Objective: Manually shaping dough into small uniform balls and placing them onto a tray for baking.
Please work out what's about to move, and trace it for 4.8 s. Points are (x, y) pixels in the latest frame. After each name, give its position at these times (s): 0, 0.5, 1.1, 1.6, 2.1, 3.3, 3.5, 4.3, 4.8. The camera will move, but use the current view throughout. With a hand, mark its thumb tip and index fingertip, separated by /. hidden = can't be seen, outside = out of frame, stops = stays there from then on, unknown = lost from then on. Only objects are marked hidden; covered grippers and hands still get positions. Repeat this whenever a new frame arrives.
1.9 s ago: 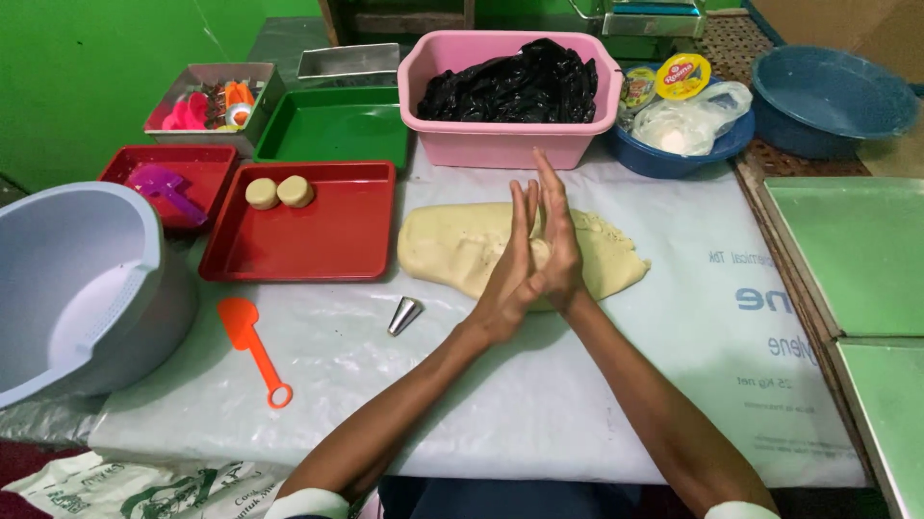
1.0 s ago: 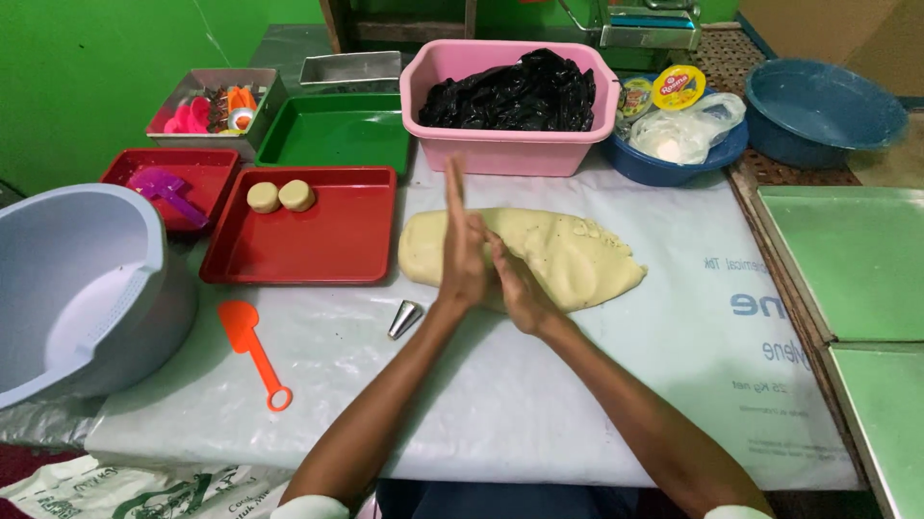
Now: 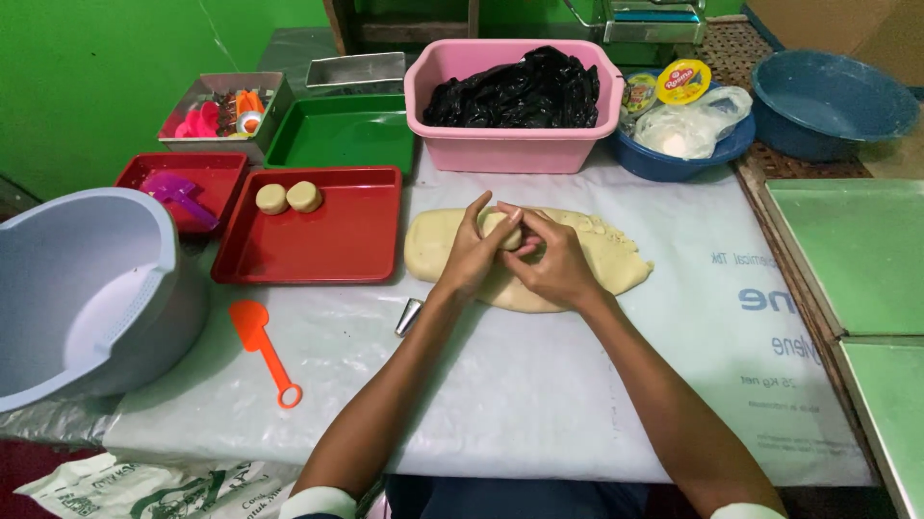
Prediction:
small round dough piece: (501, 229) (521, 238) (515, 236) (505, 223) (520, 233) (530, 233) (530, 232) (528, 234) (519, 237)
left hand: (515, 215)/(487, 197) (525, 232)/(487, 188) (529, 250)/(490, 194) (523, 236)/(480, 190) (530, 249)/(497, 192) (523, 238)/(495, 199) (517, 239)/(495, 200) (513, 231)/(496, 191) (524, 244)/(492, 187)
right hand: (497, 257)/(498, 213) (499, 261)/(501, 205) (503, 246)/(503, 206) (511, 243)/(509, 208) (512, 246)/(509, 221) (507, 255)/(507, 204) (507, 257)/(507, 201) (502, 259)/(506, 203) (503, 267)/(502, 203)

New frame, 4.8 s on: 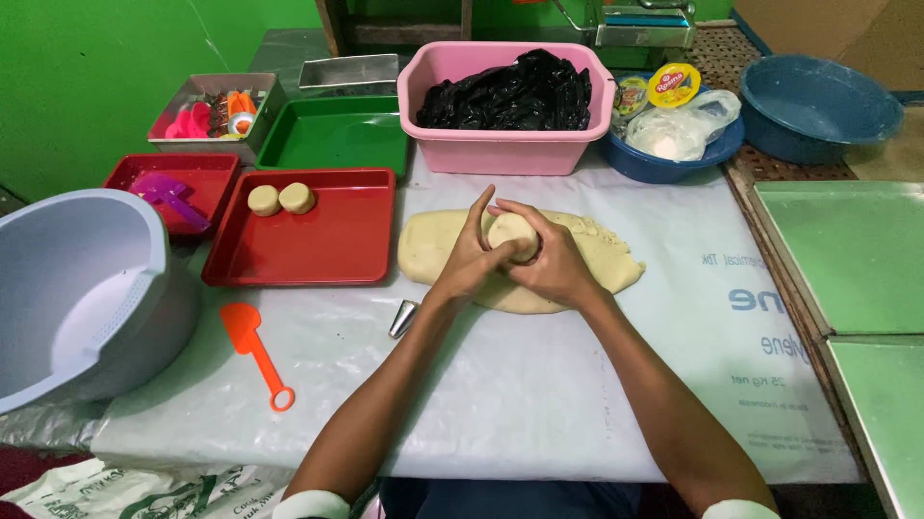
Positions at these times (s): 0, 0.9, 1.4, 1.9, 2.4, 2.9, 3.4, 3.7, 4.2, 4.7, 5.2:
small round dough piece: (513, 236) (507, 236) (523, 219) (499, 246) (477, 245) (486, 239) (485, 239) (484, 239) (483, 239) (491, 245) (495, 252)
left hand: (518, 244)/(486, 188) (512, 234)/(476, 170) (497, 226)/(488, 193) (501, 210)/(522, 207) (484, 197)/(475, 251) (459, 192)/(504, 237) (485, 199)/(536, 231) (486, 205)/(517, 203) (515, 227)/(513, 206) (523, 228)/(518, 261) (516, 225)/(521, 253)
right hand: (497, 267)/(495, 204) (527, 239)/(508, 191) (521, 211)/(525, 190) (485, 240)/(483, 213) (509, 225)/(506, 197) (482, 257)/(489, 203) (535, 203)/(544, 246) (546, 200)/(538, 258) (495, 246)/(472, 213) (562, 203)/(557, 199) (577, 237)/(581, 217)

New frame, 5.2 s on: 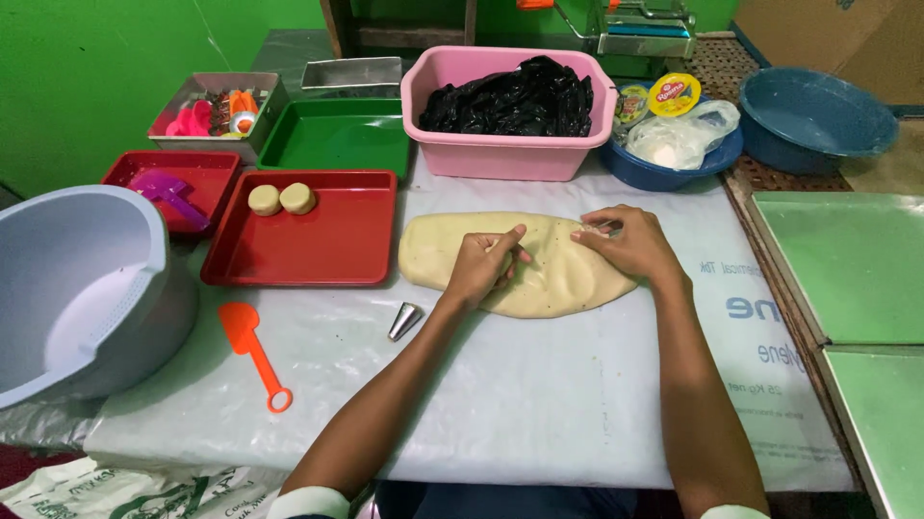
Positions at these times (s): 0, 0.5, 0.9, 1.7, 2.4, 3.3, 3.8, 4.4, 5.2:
small round dough piece: (498, 257) (499, 256) (495, 258) (495, 252) (494, 247) (503, 255) (502, 248) (501, 259) (567, 245)
left hand: (520, 230)/(524, 258) (523, 233)/(526, 257) (514, 224)/(524, 242) (518, 236)/(525, 228) (525, 235)/(513, 269) (523, 258)/(514, 277) (529, 243)/(516, 276) (505, 225)/(516, 260) (496, 220)/(537, 221)
right hand: (580, 243)/(583, 224) (588, 232)/(579, 227) (597, 204)/(596, 199) (536, 230)/(528, 213) (541, 224)/(530, 219) (506, 249)/(500, 242) (569, 201)/(568, 191) (584, 226)/(591, 221) (540, 208)/(543, 250)

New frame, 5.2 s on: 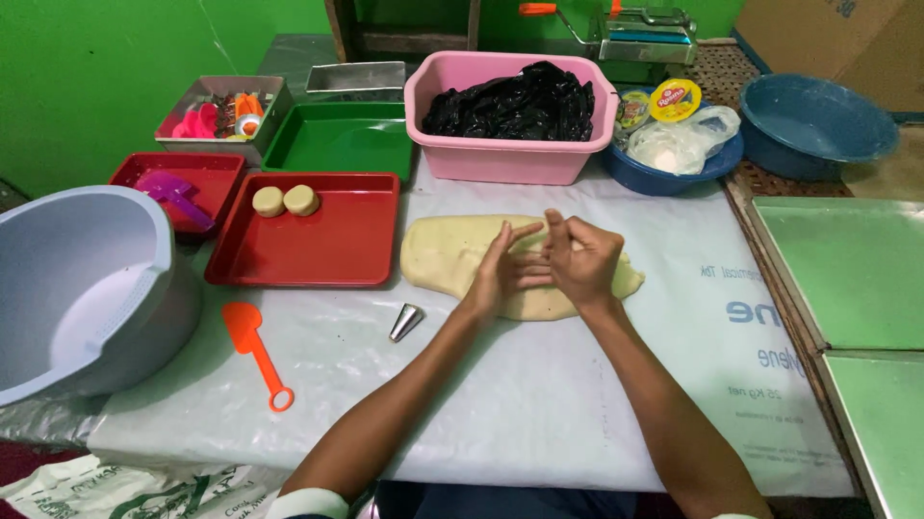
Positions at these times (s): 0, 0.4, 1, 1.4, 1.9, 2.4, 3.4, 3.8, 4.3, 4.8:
small round dough piece: (572, 248) (499, 273) (485, 262) (561, 265) (541, 261) (479, 268) (561, 283) (516, 270) (511, 272) (494, 262)
left hand: (502, 222)/(542, 223) (451, 205)/(490, 190) (433, 207)/(440, 160) (559, 308)/(532, 208) (540, 289)/(521, 209) (457, 216)/(442, 170) (592, 329)/(549, 223) (522, 248)/(478, 190) (500, 254)/(485, 188) (467, 201)/(460, 196)
right hand: (546, 210)/(548, 253) (482, 267)/(477, 232) (483, 275)/(497, 219) (596, 220)/(587, 161) (594, 247)/(566, 214) (496, 272)/(472, 218) (603, 224)/(579, 175) (564, 255)/(521, 203) (524, 256)/(498, 225) (486, 291)/(483, 236)

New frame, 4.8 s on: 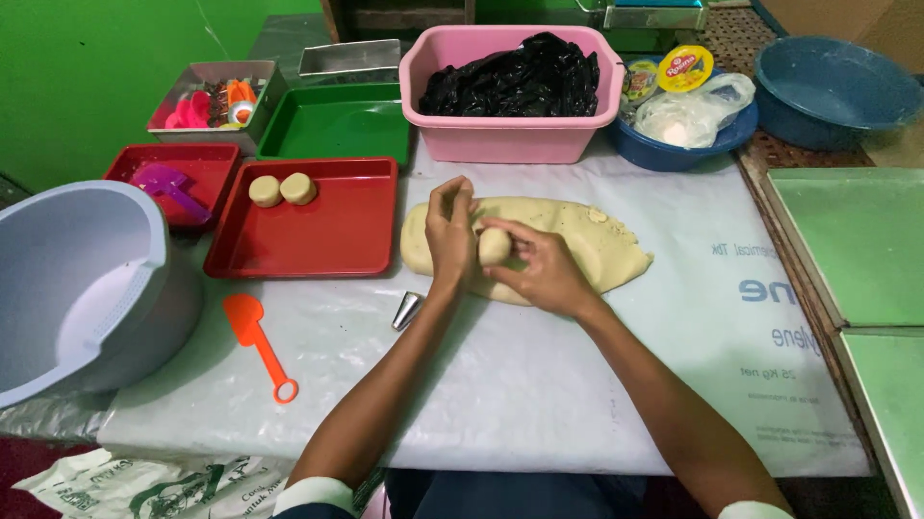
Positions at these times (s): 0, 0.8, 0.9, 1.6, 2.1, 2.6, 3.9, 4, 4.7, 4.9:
small round dough piece: (494, 245) (524, 225) (523, 225) (526, 242) (524, 239) (524, 247) (529, 234) (531, 240) stops
left hand: (465, 182)/(459, 177) (534, 240)/(495, 182) (533, 240)/(495, 184) (530, 246)/(493, 185) (531, 241)/(492, 182) (532, 262)/(494, 178) (524, 225)/(494, 184) (530, 228)/(499, 184) (535, 239)/(495, 188) (531, 239)/(492, 184)
right hand: (486, 275)/(482, 218) (515, 246)/(524, 185) (511, 247)/(520, 188) (506, 264)/(512, 200) (505, 263)/(502, 210) (509, 268)/(498, 228) (505, 256)/(510, 194) (501, 259)/(503, 208) (513, 258)/(512, 227) (501, 259)/(507, 198)

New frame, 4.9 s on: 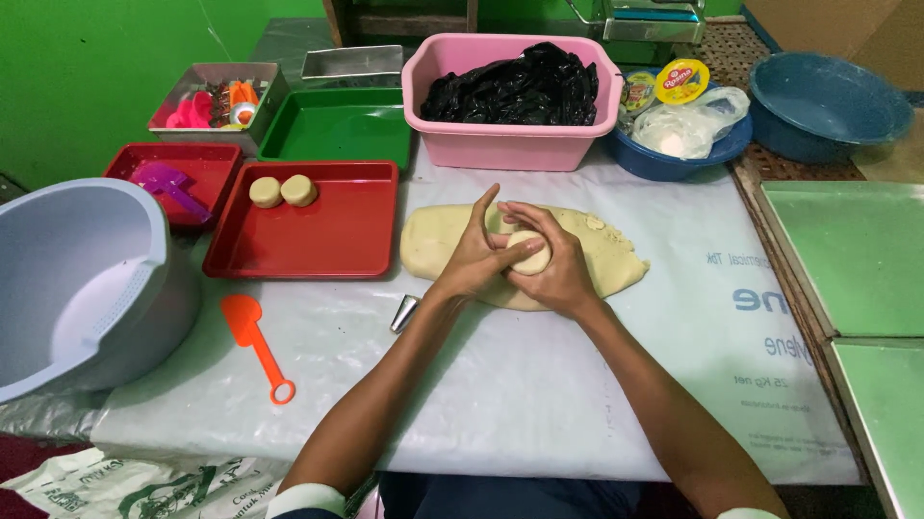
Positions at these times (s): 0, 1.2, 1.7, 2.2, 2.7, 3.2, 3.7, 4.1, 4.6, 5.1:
small round dough piece: (527, 251) (528, 253) (513, 231) (511, 235) (524, 244) (529, 251) (529, 251) (523, 248) (534, 241) (521, 235)
right hand: (499, 265)/(506, 205) (502, 268)/(507, 241) (507, 266)/(523, 188) (508, 265)/(514, 193) (499, 263)/(506, 226) (507, 267)/(505, 239) (502, 265)/(504, 238) (497, 267)/(510, 213) (507, 258)/(517, 227) (503, 262)/(517, 195)

